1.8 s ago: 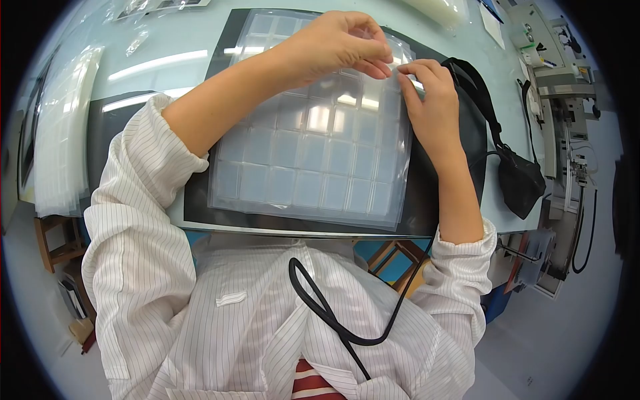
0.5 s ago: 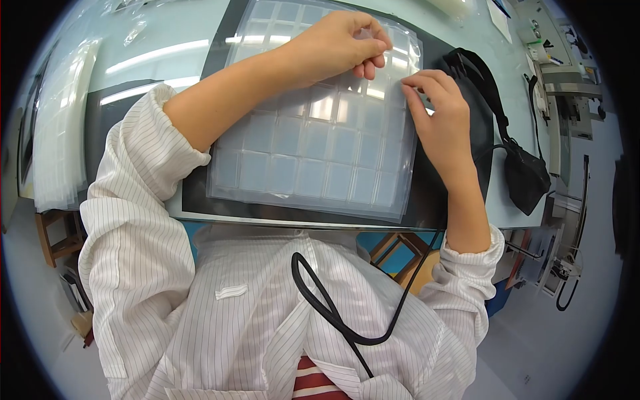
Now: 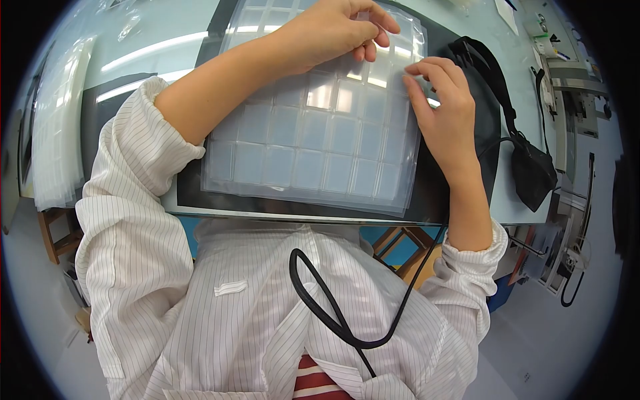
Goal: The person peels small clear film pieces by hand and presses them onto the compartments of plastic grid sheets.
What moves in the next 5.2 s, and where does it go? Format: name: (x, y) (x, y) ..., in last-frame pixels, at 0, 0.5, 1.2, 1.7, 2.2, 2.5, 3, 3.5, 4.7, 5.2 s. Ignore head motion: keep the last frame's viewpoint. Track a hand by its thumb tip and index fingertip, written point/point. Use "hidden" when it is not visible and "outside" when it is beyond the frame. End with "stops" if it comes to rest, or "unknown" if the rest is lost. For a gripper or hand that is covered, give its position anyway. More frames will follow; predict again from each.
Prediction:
bunch of small clear film pieces: (363, 24) (382, 35) (334, 22) (333, 23) (338, 14) (344, 29) (311, 32) (310, 32) (284, 16) (284, 15)
left hand: (380, 35)/(395, 32) (414, 61)/(404, 53) (346, 16)/(355, 20) (347, 15)/(355, 20) (364, 16)/(356, 19) (363, 16)/(363, 28) (324, 19)/(333, 28) (323, 19)/(332, 28) (304, 11)/(299, 21) (314, 27)/(303, 20)
right hand: (409, 78)/(410, 69) (418, 72)/(421, 67) (388, 70)/(389, 62) (388, 69)/(388, 57) (392, 62)/(394, 55) (385, 45)/(383, 39) (378, 60)/(379, 53) (373, 57)/(376, 51) (348, 56)/(348, 47) (349, 55)/(346, 47)

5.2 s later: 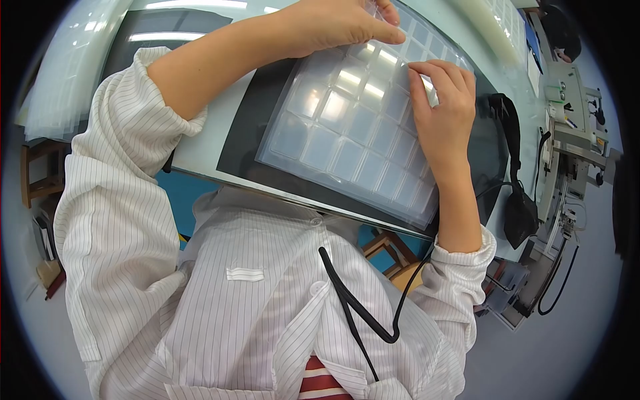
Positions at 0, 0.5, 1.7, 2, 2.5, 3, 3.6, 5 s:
bunch of small clear film pieces: (374, 14) (387, 21) (372, 17) (372, 16) (384, 14) outside (362, 17) outside
left hand: (401, 39)/(386, 26) (423, 50)/(396, 31) (374, 15)/(387, 14) (375, 17)/(388, 15) (417, 30)/(401, 35) (375, 5)/outside (400, 33)/(383, 33) outside
right hand: (414, 75)/(415, 67) (429, 64)/(428, 58) (404, 61)/(406, 53) (402, 60)/(406, 55) (420, 42)/(418, 32) (388, 54)/(392, 48) (397, 43)/(394, 42) (367, 36)/(371, 30)

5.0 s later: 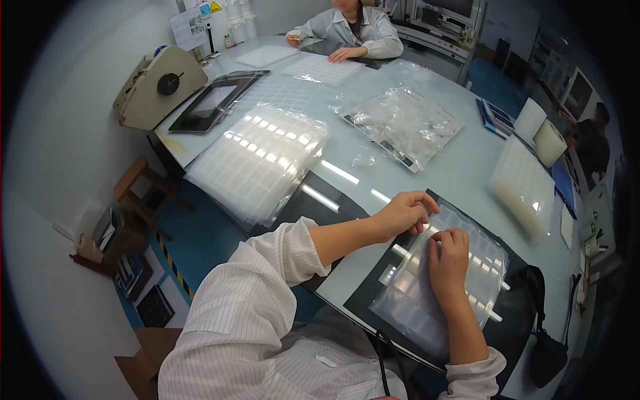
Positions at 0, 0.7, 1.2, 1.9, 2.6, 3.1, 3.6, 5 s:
bunch of small clear film pieces: (420, 213) (428, 225) (425, 231) (428, 231) (427, 237) (429, 244) (430, 254) (436, 255)
left hand: (424, 211)/(432, 213) (437, 223)/(440, 223) (433, 233)/(437, 235) (444, 242)/(440, 245) (436, 242)/(444, 242) (441, 253)/(439, 255) (438, 255)/(445, 258) (444, 257)/(451, 257)
right hand: (435, 242)/(437, 239) (423, 262)/(426, 257) (423, 263)/(426, 257) (442, 264)/(445, 259) (436, 268)/(440, 262) (448, 279)/(450, 275) (445, 280)/(448, 275) (457, 286)/(459, 281)

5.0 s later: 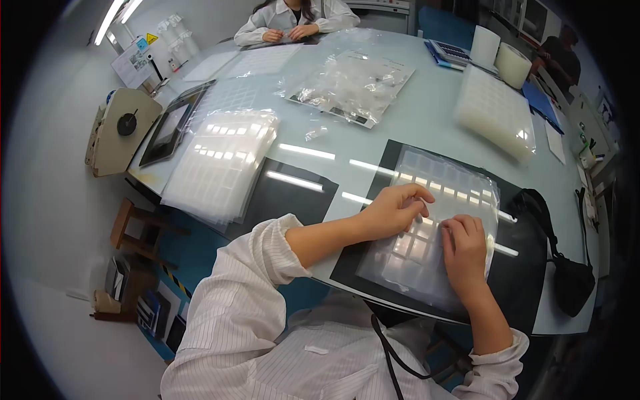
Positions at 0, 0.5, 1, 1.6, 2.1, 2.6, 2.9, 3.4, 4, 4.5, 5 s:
bunch of small clear film pieces: (413, 205) (425, 200) (427, 209) (432, 214) (441, 223) (442, 212) (456, 215) (453, 229) stops
left hand: (422, 205)/(431, 203) (436, 204)/(441, 202) (444, 211)/(440, 217) (442, 210)/(450, 212) (454, 242)/(453, 234) (456, 218)/(460, 217) (472, 230)/(469, 224) (472, 223)/(468, 229) (470, 219)/(465, 228) (467, 222)/(477, 224) (463, 225)/(471, 230)
right hand: (447, 231)/(447, 226) (446, 233)/(448, 227) (460, 241)/(461, 231) (459, 237)/(461, 232) (469, 235)/(465, 232) (473, 241)/(474, 236) (472, 240)/(475, 237) (484, 246)/(486, 240) stops

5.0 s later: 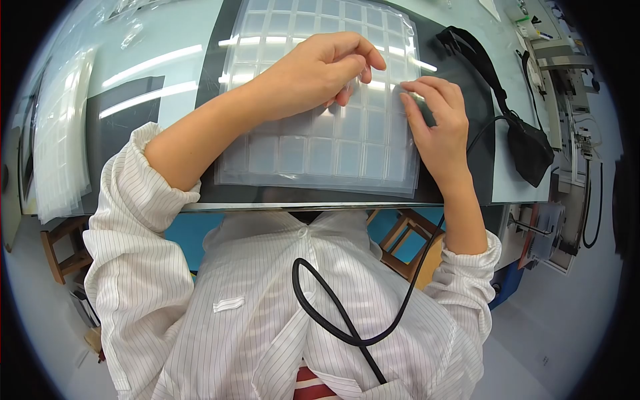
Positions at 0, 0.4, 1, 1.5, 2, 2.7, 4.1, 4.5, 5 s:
bunch of small clear film pieces: (349, 76) (358, 71) (359, 90) (365, 94) (356, 85) (365, 101) (331, 74) (325, 79) (341, 103)
left hand: (360, 65)/(378, 72) (385, 77)/(389, 79) (381, 93)/(393, 91) (397, 119)/(393, 106) (386, 98)/(377, 98) (398, 135)/(379, 123) (369, 91)/(363, 99) (357, 85)/(376, 82) (383, 150)/(364, 132)
right hand: (407, 97)/(410, 90) (406, 99)/(409, 92) (411, 128)/(411, 117) (407, 127)/(410, 121) (409, 162)/(412, 152) (411, 162)/(416, 157) (390, 152)/(391, 144) (389, 158)/(391, 150) (392, 130)/(391, 119)

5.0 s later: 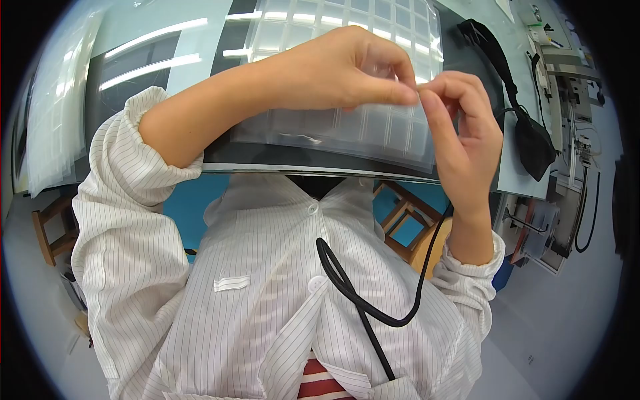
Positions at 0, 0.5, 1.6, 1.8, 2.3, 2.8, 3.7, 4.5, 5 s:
bunch of small clear film pieces: (379, 68) (343, 17) (362, 38) (362, 35) (358, 40) (320, 15) (349, 39) (338, 22) (335, 27)
left hand: (422, 115)/(396, 101) (356, 22)/(371, 29) (374, 36)/(384, 44) (393, 36)/(379, 48) (404, 52)/(385, 60) (359, 20)/(343, 29) (384, 58)/(379, 48) (370, 31)/(365, 34) (358, 38)/(366, 36)
right hand: (425, 101)/(424, 90) (389, 88)/(391, 80) (389, 124)/(390, 113) (389, 123)/(392, 113) (406, 77)/(409, 69) (382, 90)/(382, 79) (387, 81)/(392, 73) (384, 115)/(385, 105) (381, 120)/(382, 110)

